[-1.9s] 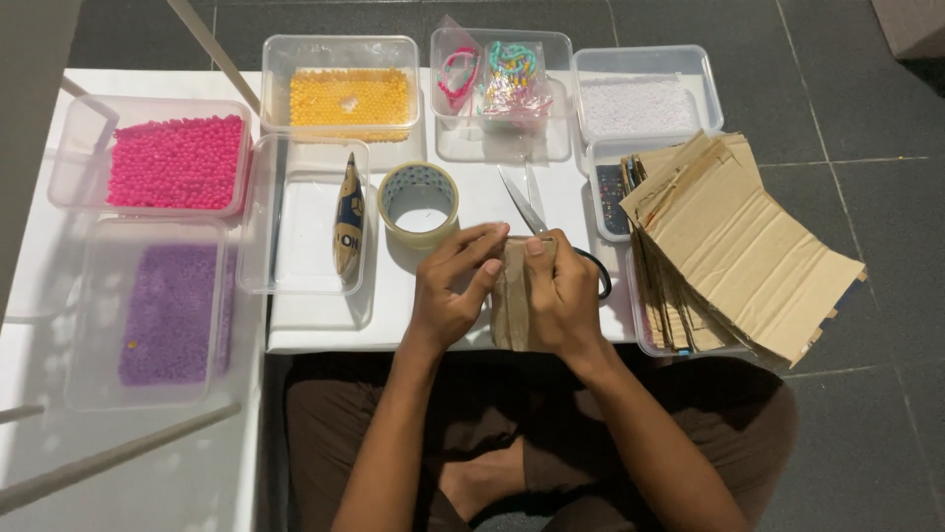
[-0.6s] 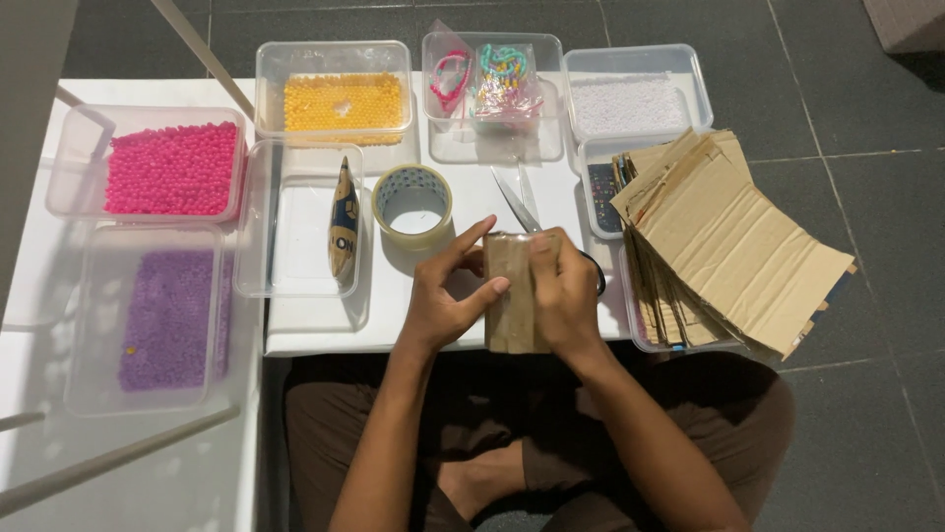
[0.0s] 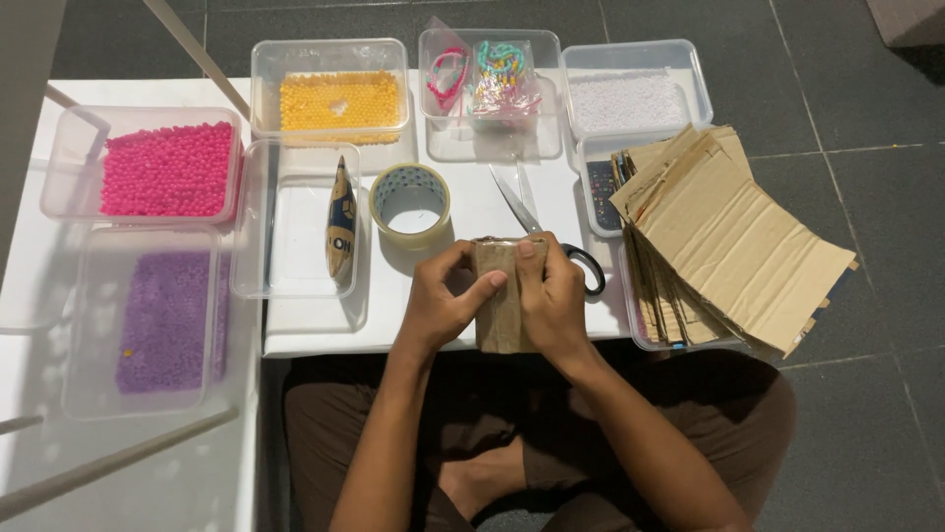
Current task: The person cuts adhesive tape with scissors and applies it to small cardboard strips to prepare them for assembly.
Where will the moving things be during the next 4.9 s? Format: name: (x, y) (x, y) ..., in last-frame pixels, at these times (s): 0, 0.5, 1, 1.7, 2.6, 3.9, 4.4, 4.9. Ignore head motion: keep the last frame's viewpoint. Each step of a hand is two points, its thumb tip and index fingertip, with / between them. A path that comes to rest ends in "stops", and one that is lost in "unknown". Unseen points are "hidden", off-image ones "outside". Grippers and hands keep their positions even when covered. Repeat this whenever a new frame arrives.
small folded cardboard packet: (505, 296) (512, 287) (504, 285) (505, 268) (484, 271) stops
roll of clear tape: (411, 205) (411, 205) (411, 205) (411, 205) (524, 235) (531, 225) (532, 224) (528, 232)
left hand: (508, 277)/(493, 272) (504, 276)/(502, 256) (497, 263)/(495, 254) (455, 254)/(429, 211) (510, 271)/(496, 207) (486, 249)/(484, 247) (480, 247)/(483, 248) (484, 254)/(487, 266)
right hand: (525, 243)/(513, 263) (536, 233)/(522, 254) (507, 247)/(515, 242) (512, 245)/(536, 219) (552, 268)/(532, 199) (537, 266)/(550, 193) (519, 277)/(559, 188) (554, 249)/(534, 207)

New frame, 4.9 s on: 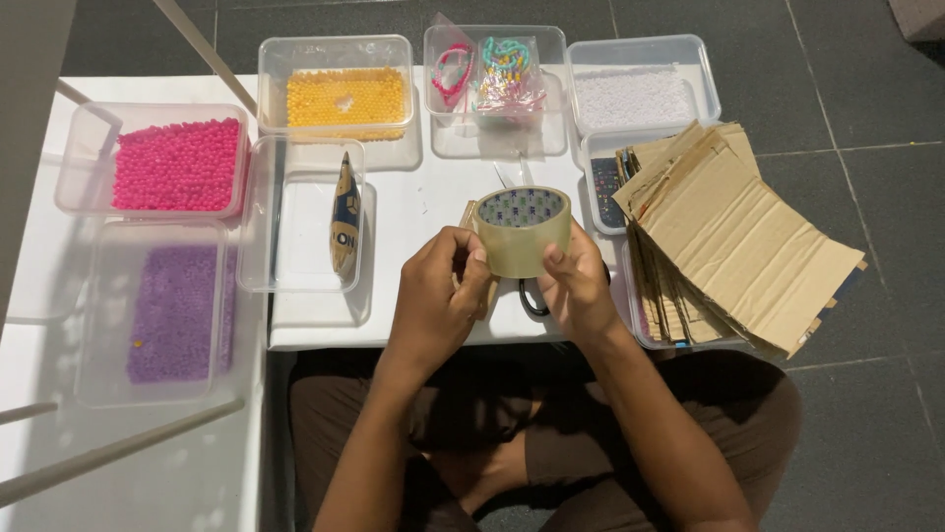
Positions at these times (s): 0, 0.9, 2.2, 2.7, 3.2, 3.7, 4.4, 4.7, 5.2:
roll of clear tape: (524, 231) (522, 231) (543, 229) (473, 212) (457, 193) (457, 189) (457, 192) (461, 198) (466, 201)
black-handled scissors: (543, 278) (543, 278) (543, 278) (543, 278) (537, 235) (528, 246) (475, 282) (470, 278) (470, 275)
left hand: (480, 252)/(484, 264) (482, 251)/(480, 259) (470, 250)/(467, 263) (429, 226)/(432, 242) (414, 201)/(419, 212) (419, 192)/(422, 199) (403, 198)/(404, 209) (407, 206)/(407, 217) (417, 211)/(415, 222)
right hand: (551, 248)/(533, 205) (541, 244)/(528, 207) (606, 209)/(533, 201) (543, 246)/(545, 237) (543, 290)/(540, 234) (539, 302)/(554, 211) (489, 341)/(472, 316) (485, 320)/(463, 305) (493, 303)/(466, 304)

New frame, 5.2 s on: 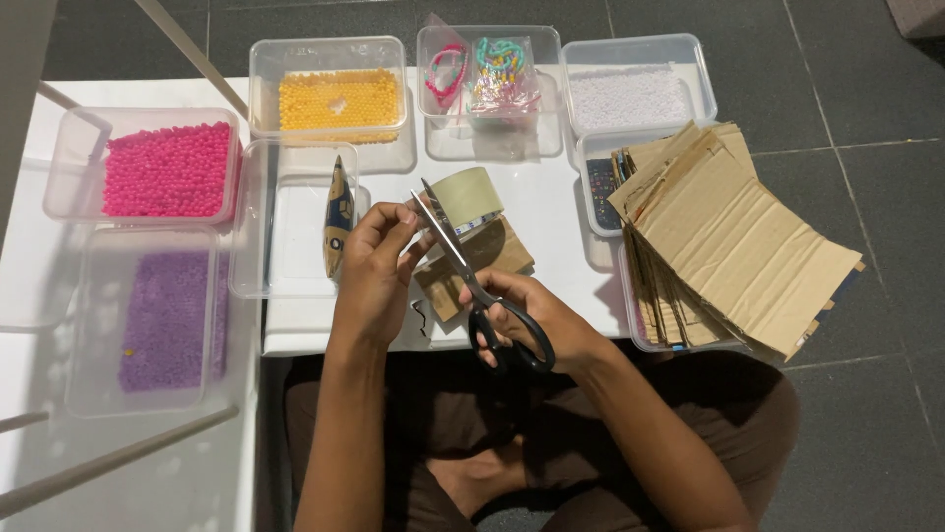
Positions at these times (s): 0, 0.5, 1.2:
right hand: (491, 304)/(464, 306) (494, 306)/(469, 303) (540, 296)/(458, 297)

